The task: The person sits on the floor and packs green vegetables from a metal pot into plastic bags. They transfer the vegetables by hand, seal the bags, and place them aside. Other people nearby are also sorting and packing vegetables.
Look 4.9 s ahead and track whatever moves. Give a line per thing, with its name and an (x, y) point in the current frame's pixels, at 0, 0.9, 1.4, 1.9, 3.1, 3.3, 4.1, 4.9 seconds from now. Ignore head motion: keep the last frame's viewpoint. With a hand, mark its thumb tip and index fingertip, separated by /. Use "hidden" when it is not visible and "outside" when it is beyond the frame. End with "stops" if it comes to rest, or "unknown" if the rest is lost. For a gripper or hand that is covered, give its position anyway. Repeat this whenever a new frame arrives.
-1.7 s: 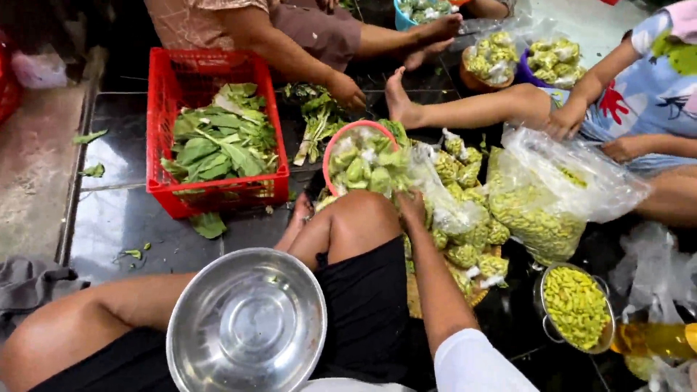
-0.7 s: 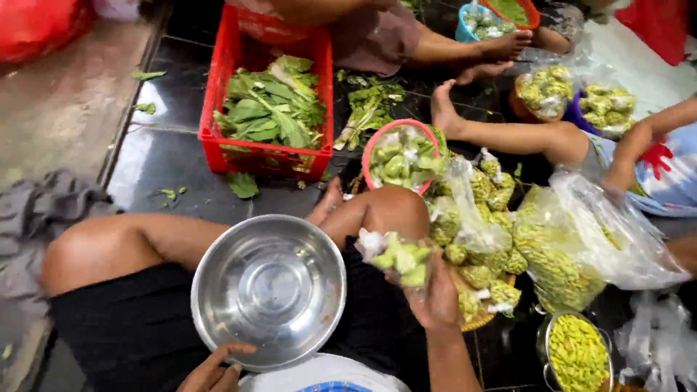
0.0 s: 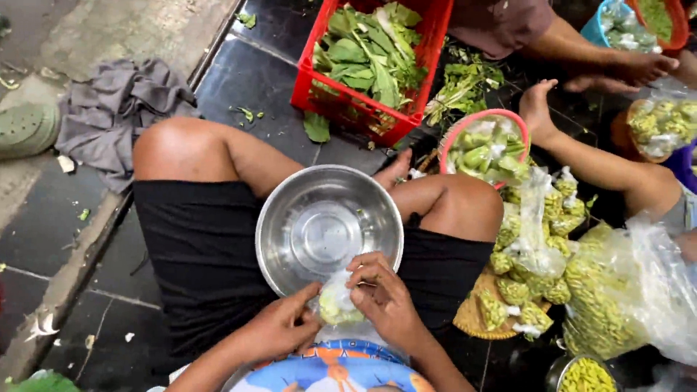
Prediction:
red plastic crate of greens: (370, 63) (370, 63) (370, 63) (370, 63) (377, 49) (379, 51) (387, 39) (380, 51)
loose green leaf: (316, 126) (316, 126) (316, 126) (316, 126) (316, 126) (316, 126) (320, 123) (344, 115)
small bag of cut green vegetables: (338, 302) (347, 320) (339, 144) (288, 142) stops
left hand: (321, 323)/(338, 295) (319, 330)/(322, 321) (310, 305)/(326, 294) (306, 301)/(320, 291) (279, 213)/(290, 201) (315, 167)/(319, 155) (319, 145)/(326, 138) (339, 105)/(345, 95)
right hand: (354, 290)/(348, 288) (416, 320)/(412, 324) (472, 81)/(476, 86) (302, 98)/(294, 98) (356, 98)/(356, 92) (360, 95)/(358, 90) (368, 88)/(366, 82) (337, 130)/(331, 115)

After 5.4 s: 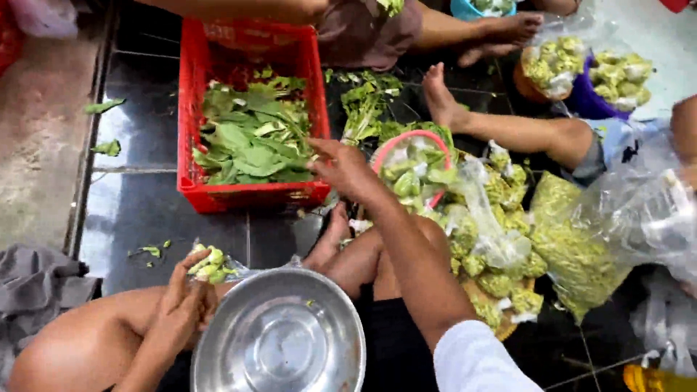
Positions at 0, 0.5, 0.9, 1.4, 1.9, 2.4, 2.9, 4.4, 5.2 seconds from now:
small bag of cut green vegetables: hidden (415, 169) (349, 210) (256, 298) (259, 307) (261, 317) (239, 306) (217, 229) (226, 226)
left hand: (203, 276)/(207, 251) (185, 311)/(184, 276) (231, 321)/(218, 275) (246, 300)/(248, 283) (244, 302)/(256, 288) (245, 311)/(259, 314) (222, 294)/(240, 286) (123, 297)/(87, 263) (150, 289)/(119, 259)
right hand: (310, 164)/(309, 138) (413, 169)/(414, 162) (358, 201)/(357, 185) (212, 311)/(201, 295) (223, 320)/(211, 304) (241, 311)/(223, 298) (269, 242)/(272, 236) (231, 216)/(229, 213) (394, 167)/(396, 148)

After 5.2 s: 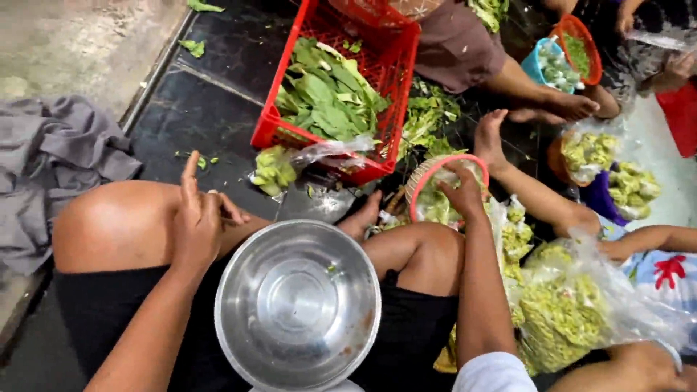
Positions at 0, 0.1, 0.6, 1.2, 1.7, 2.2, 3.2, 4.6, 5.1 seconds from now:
small bag of cut green vegetables: (444, 194) (443, 194) (428, 194) (244, 198) (260, 188) (245, 199) stops
small bag of cut green vegetables: hidden hidden hidden hidden hidden (445, 193) (442, 202) (228, 173) (228, 173)
left hand: (215, 193)/(196, 153) (218, 194)/(199, 153) (235, 200)/(223, 157) (264, 216)/(266, 210) (256, 216)/(252, 174) (251, 212)/(224, 162) (250, 214)/(225, 163) (246, 203)/(218, 156) (243, 209)/(219, 158)
right hand: (441, 181)/(449, 165) (436, 183)/(441, 171) (432, 172)/(432, 168) (271, 179)/(268, 179) (299, 141)/(296, 131) (443, 180)/(444, 174) (476, 172)/(477, 167) (455, 171)/(466, 165) (465, 182)/(456, 183)

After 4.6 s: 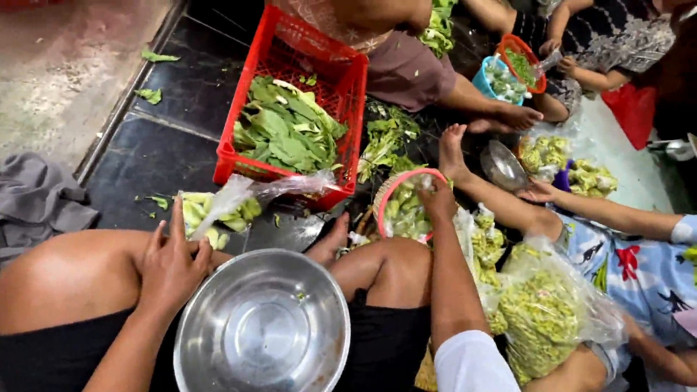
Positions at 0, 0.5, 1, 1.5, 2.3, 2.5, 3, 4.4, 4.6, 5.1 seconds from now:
small bag of cut green vegetables: (414, 199) (403, 204) (229, 236) (230, 245) (233, 232) (236, 236) (236, 236) hidden hidden hidden
small bag of cut green vegetables: hidden hidden hidden hidden hidden hidden (420, 210) (239, 235) (231, 253) (229, 253)
left hand: (210, 242)/(179, 199) (208, 248)/(180, 201) (221, 260)/(213, 218) (226, 253)/(229, 247) (224, 258)/(233, 228) (224, 258)/(227, 225) (219, 254)/(212, 218) (225, 260)/(214, 216) (225, 259)/(229, 244) (224, 265)/(230, 259)
right hand: (420, 189)/(429, 182) (424, 198)/(417, 200) (255, 240)/(261, 253) (232, 241)/(244, 253) (260, 204)/(246, 191) (293, 217)/(284, 189) (433, 195)/(432, 190) (253, 235)/(254, 228) (213, 256)/(212, 250) (217, 252)/(211, 250)

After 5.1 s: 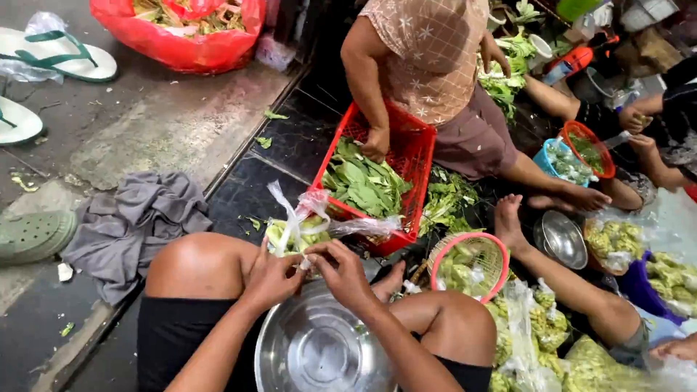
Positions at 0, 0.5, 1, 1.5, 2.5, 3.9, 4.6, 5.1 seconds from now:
small bag of cut green vegetables: (305, 267) (308, 270) (317, 253) (326, 261) stops
small bag of cut green vegetables: hidden hidden hidden (469, 265) (328, 250) (352, 253) stops
left hand: (306, 271)/(309, 269) (306, 271)/(309, 275) (304, 274)/(307, 252) (301, 277)/(300, 252) (301, 269)/(304, 236) (297, 264)/(305, 234) (295, 264)/(301, 233) (294, 264)/(299, 230)
right hand: (310, 255)/(306, 252) (366, 236)/(367, 234) (342, 234)/(343, 211) (468, 255)/(472, 241) (344, 253)/(341, 239) (369, 239)/(365, 228) (386, 275)/(381, 256) (368, 285)/(363, 269)

